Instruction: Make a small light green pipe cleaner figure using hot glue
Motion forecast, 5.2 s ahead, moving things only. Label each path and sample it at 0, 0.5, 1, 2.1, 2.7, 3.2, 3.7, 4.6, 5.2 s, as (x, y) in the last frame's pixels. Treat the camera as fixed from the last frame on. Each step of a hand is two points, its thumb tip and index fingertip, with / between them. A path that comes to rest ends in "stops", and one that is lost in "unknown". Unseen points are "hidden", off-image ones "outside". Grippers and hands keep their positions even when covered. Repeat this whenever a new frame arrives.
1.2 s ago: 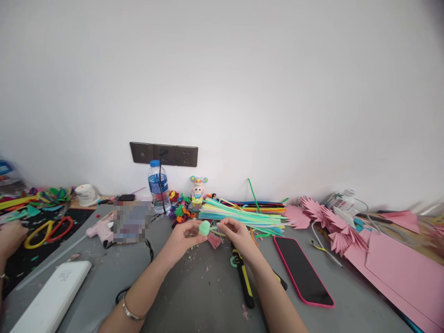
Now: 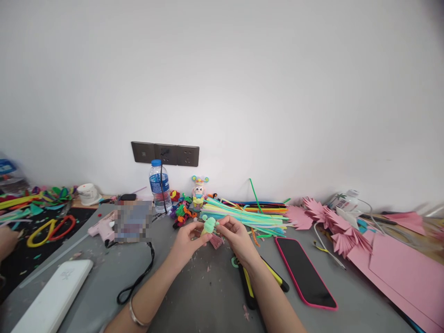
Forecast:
light green and yellow pipe cleaner figure: (209, 227) (208, 227) (208, 227) (202, 220) (204, 222) (207, 230) (210, 226) (209, 228) (206, 223)
short curled light green pipe cleaner: (212, 219) (211, 219) (216, 220) (214, 248) stops
left hand: (213, 234)/(212, 229) (213, 233)/(210, 231) (214, 235)/(211, 230) (203, 221)/(208, 219) (207, 226)/(209, 223) (206, 235)/(204, 231) (211, 233)/(206, 229) (208, 232)/(205, 231) (204, 228)/(200, 227)
right hand: (218, 224)/(220, 227) (217, 224)/(221, 226) (222, 220)/(226, 223) (220, 239)/(215, 243) (223, 238)/(213, 237) (214, 229)/(213, 229) (219, 223)/(216, 222) (216, 224)/(217, 229) (217, 223)/(211, 221)

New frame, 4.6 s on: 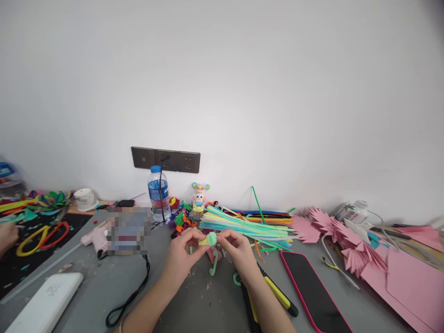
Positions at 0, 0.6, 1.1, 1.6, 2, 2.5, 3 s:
light green and yellow pipe cleaner figure: (209, 240) (206, 234) (204, 235) (204, 235) (202, 230) (210, 235) (205, 232)
left hand: (208, 245)/(205, 243) (204, 240)/(200, 238) (203, 241)/(199, 239) (203, 240)/(199, 241) (201, 236)/(197, 231) (204, 238)/(204, 237) (207, 239)/(201, 237)
right hand: (217, 236)/(218, 241) (218, 234)/(211, 232) (216, 238)/(208, 233) (214, 240)/(206, 235) (217, 235)/(211, 226) (216, 236)/(213, 233) (214, 237)/(213, 227)

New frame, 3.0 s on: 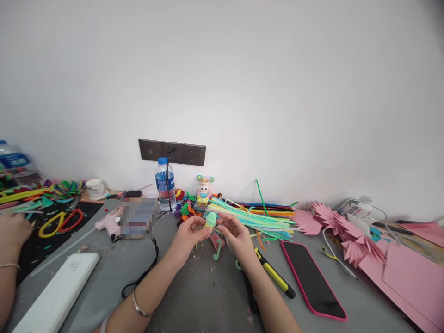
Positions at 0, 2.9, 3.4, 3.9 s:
light green and yellow pipe cleaner figure: (210, 221) (204, 213) (198, 205) (199, 207)
pink hot glue gun: (110, 223) (100, 191) (233, 207) (229, 226)
left hand: (211, 227)/(206, 225) (206, 217)/(207, 217) (195, 211)/(194, 210) (198, 212)/(196, 213)
right hand: (219, 225)/(218, 216) (105, 206)/(109, 198) (220, 215)/(215, 229) (220, 232)/(218, 250)

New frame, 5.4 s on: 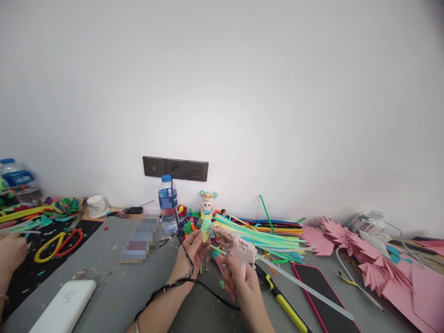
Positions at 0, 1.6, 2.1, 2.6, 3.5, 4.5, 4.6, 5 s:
light green and yellow pipe cleaner figure: (205, 228) (209, 235) (207, 232) (205, 225) (211, 234) (225, 249) stops
short curled light green pipe cleaner: (221, 277) (221, 277) (221, 277) (224, 271) (230, 259) (226, 243) stops
pink hot glue gun: (238, 249) (102, 235) (106, 245) (115, 244) stops
left hand: (204, 234)/(203, 231) (213, 244)/(203, 248) (212, 241)/(204, 245) (206, 235)/(200, 238) (213, 241)/(208, 242) (226, 256)/(218, 256) stops
right hand: (229, 257)/(223, 269) (106, 254)/(117, 229) (112, 260)/(118, 223) (204, 250)/(200, 252) (235, 248)/(236, 247) (233, 247)/(237, 246) stops

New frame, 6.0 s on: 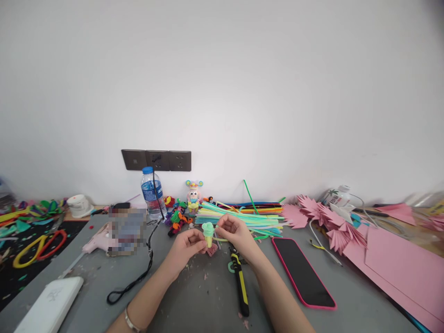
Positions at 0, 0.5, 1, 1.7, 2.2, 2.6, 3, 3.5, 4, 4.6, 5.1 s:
right hand: (215, 227)/(221, 229) (214, 228)/(221, 229) (218, 227)/(219, 226) (222, 219)/(218, 229) (222, 221)/(224, 227) (224, 223)/(226, 225) (215, 226)/(219, 231) stops

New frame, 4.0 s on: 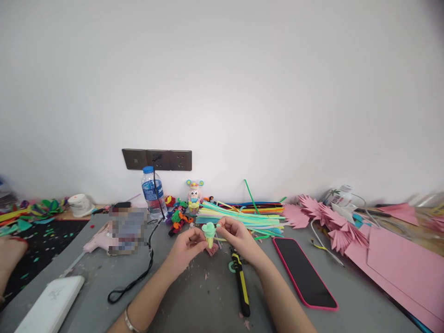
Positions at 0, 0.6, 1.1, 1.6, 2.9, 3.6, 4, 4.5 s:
light green and yellow pipe cleaner figure: (210, 234) (210, 235) (211, 235) (210, 235) (207, 226) (205, 224) stops
short curled light green pipe cleaner: (210, 226) (209, 226) (210, 227) (209, 227) (210, 223) (199, 219) stops
left hand: (209, 242)/(204, 244) (209, 242)/(205, 244) (211, 242)/(205, 245) (209, 243)/(205, 245) (203, 237)/(200, 237) (192, 224)/(192, 223) (193, 223)/(191, 225) (194, 225)/(193, 230)
right hand: (216, 226)/(221, 232) (216, 226)/(221, 233) (217, 226)/(221, 232) (216, 227)/(220, 233) (203, 233)/(202, 236) (208, 228)/(207, 236) (209, 225)/(208, 240) (207, 227)/(207, 239)

